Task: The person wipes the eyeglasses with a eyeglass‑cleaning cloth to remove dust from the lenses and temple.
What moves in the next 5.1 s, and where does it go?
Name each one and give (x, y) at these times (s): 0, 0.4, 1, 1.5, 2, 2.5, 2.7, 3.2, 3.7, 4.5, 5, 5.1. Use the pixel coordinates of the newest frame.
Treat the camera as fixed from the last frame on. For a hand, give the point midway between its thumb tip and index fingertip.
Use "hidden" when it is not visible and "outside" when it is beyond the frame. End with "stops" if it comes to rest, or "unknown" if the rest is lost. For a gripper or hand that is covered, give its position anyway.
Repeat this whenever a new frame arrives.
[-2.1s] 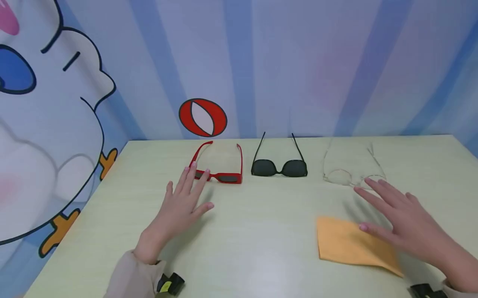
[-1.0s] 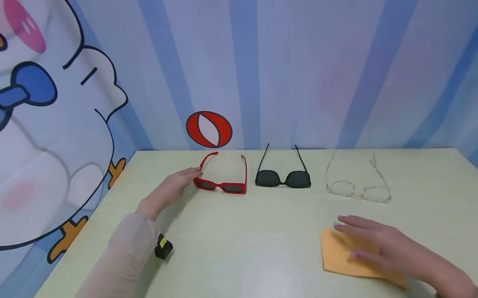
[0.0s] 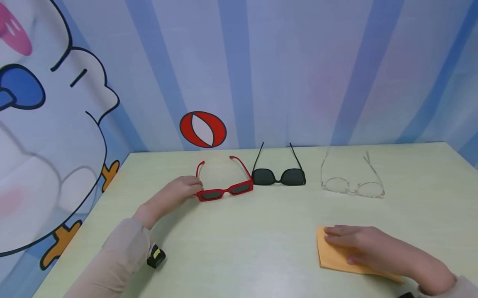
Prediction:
red sunglasses: (226, 190) (231, 192) (245, 190) (269, 186) (293, 190) (293, 186) (292, 184) (292, 183) (292, 188) stops
orange cleaning cloth: (355, 253) (355, 255) (352, 260) (343, 239) (300, 191) (289, 197) (284, 201) (286, 211) (285, 205) (290, 214) (283, 211) (284, 211)
left hand: (204, 194) (210, 203) (221, 207) (240, 207) (262, 209) (266, 207) (266, 203) (261, 207) (263, 212) (257, 210) (263, 207) (263, 207)
right hand: (326, 242) (325, 247) (328, 250) (321, 218) (297, 193) (275, 204) (272, 207) (276, 216) (277, 208) (281, 216) (270, 214) (271, 216)

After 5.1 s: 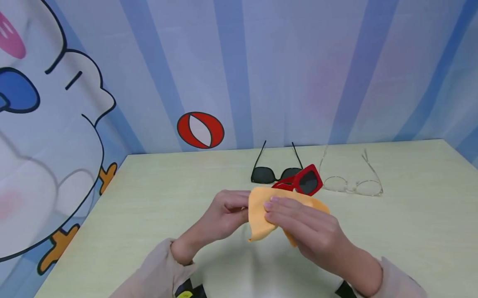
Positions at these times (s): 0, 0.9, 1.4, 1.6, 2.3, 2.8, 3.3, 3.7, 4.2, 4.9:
orange cleaning cloth: (282, 212) (328, 198) (308, 191) (303, 191) (307, 195) (314, 193) (303, 195) (303, 198) (316, 196) (303, 192)
right hand: (269, 216) (325, 177) (300, 185) (295, 188) (301, 190) (308, 185) (298, 190) (298, 196) (310, 189) (298, 196)

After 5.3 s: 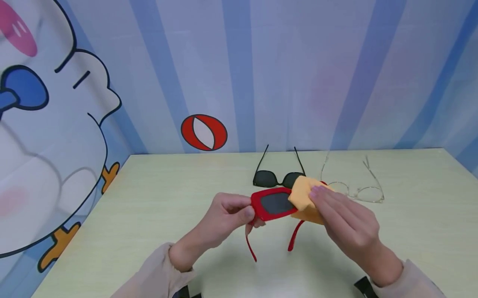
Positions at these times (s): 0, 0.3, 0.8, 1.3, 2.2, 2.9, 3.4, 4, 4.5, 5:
red sunglasses: (295, 199) (292, 196) (287, 215) (279, 225) (286, 237) (292, 240) (286, 239) (293, 240) stops
orange cleaning cloth: (309, 199) (312, 213) (313, 234) (306, 235) (295, 233) (285, 235) (293, 240) (284, 233) (294, 241) (287, 233)
left hand: (259, 205) (257, 194) (261, 211) (254, 185) (254, 182) (261, 187) (253, 188) (259, 191) (258, 192) (261, 195)
right hand: (305, 198) (306, 196) (293, 212) (288, 217) (277, 213) (269, 224) (280, 231) (271, 223) (281, 231) (277, 224)

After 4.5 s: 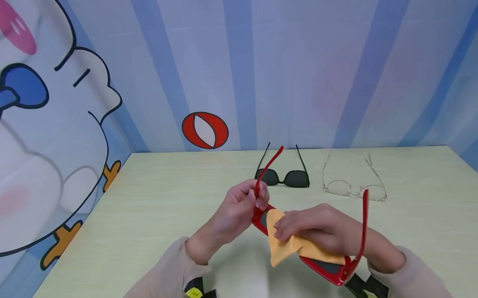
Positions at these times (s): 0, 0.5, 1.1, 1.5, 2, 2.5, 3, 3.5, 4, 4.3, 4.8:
red sunglasses: (294, 243) (297, 242) (291, 239) (279, 225) (277, 229) (272, 226) (276, 230) (273, 232) (276, 230) (271, 226) (268, 214)
orange cleaning cloth: (295, 241) (289, 233) (295, 239) (305, 231) (296, 241) (308, 246) (297, 244) (304, 256) (297, 243) (301, 243) (325, 205)
left hand: (259, 192) (262, 194) (259, 190) (243, 179) (244, 181) (239, 178) (242, 180) (242, 182) (241, 182) (241, 179) (235, 171)
right hand: (282, 231) (278, 224) (286, 225) (307, 220) (302, 229) (307, 239) (300, 233) (303, 243) (298, 231) (299, 233) (313, 188)

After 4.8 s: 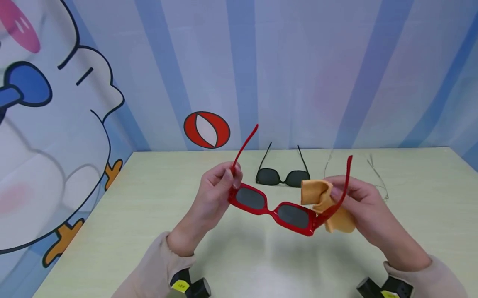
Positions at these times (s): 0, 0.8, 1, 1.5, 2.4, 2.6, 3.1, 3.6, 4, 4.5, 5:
red sunglasses: (270, 213) (268, 211) (268, 213) (268, 214) (278, 200) (281, 201) (278, 197) (268, 191) (268, 195) (265, 198) (264, 202)
orange cleaning cloth: (327, 204) (320, 212) (312, 225) (313, 227) (318, 190) (320, 188) (318, 183) (309, 183) (321, 173) (327, 174) (337, 169)
left hand: (237, 170) (236, 165) (239, 166) (237, 167) (240, 168) (243, 168) (245, 162) (264, 174) (265, 181) (262, 186) (263, 190)
right hand: (315, 187) (319, 203) (308, 214) (308, 217) (314, 180) (317, 176) (316, 172) (308, 170) (320, 164) (328, 162) (338, 157)

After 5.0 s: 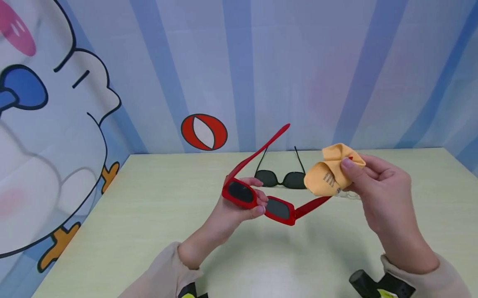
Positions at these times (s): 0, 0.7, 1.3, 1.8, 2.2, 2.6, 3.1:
red sunglasses: (261, 203) (262, 207) (282, 219) (290, 228) (291, 228) (290, 228) (286, 226)
orange cleaning cloth: (333, 170) (355, 144) (287, 166) (275, 183) (276, 182) (284, 171) (309, 147)
left hand: (260, 191) (262, 190) (284, 201) (294, 211) (291, 211) (290, 212) (287, 211)
right hand: (334, 157) (354, 142) (283, 163) (271, 175) (274, 172) (282, 166) (307, 145)

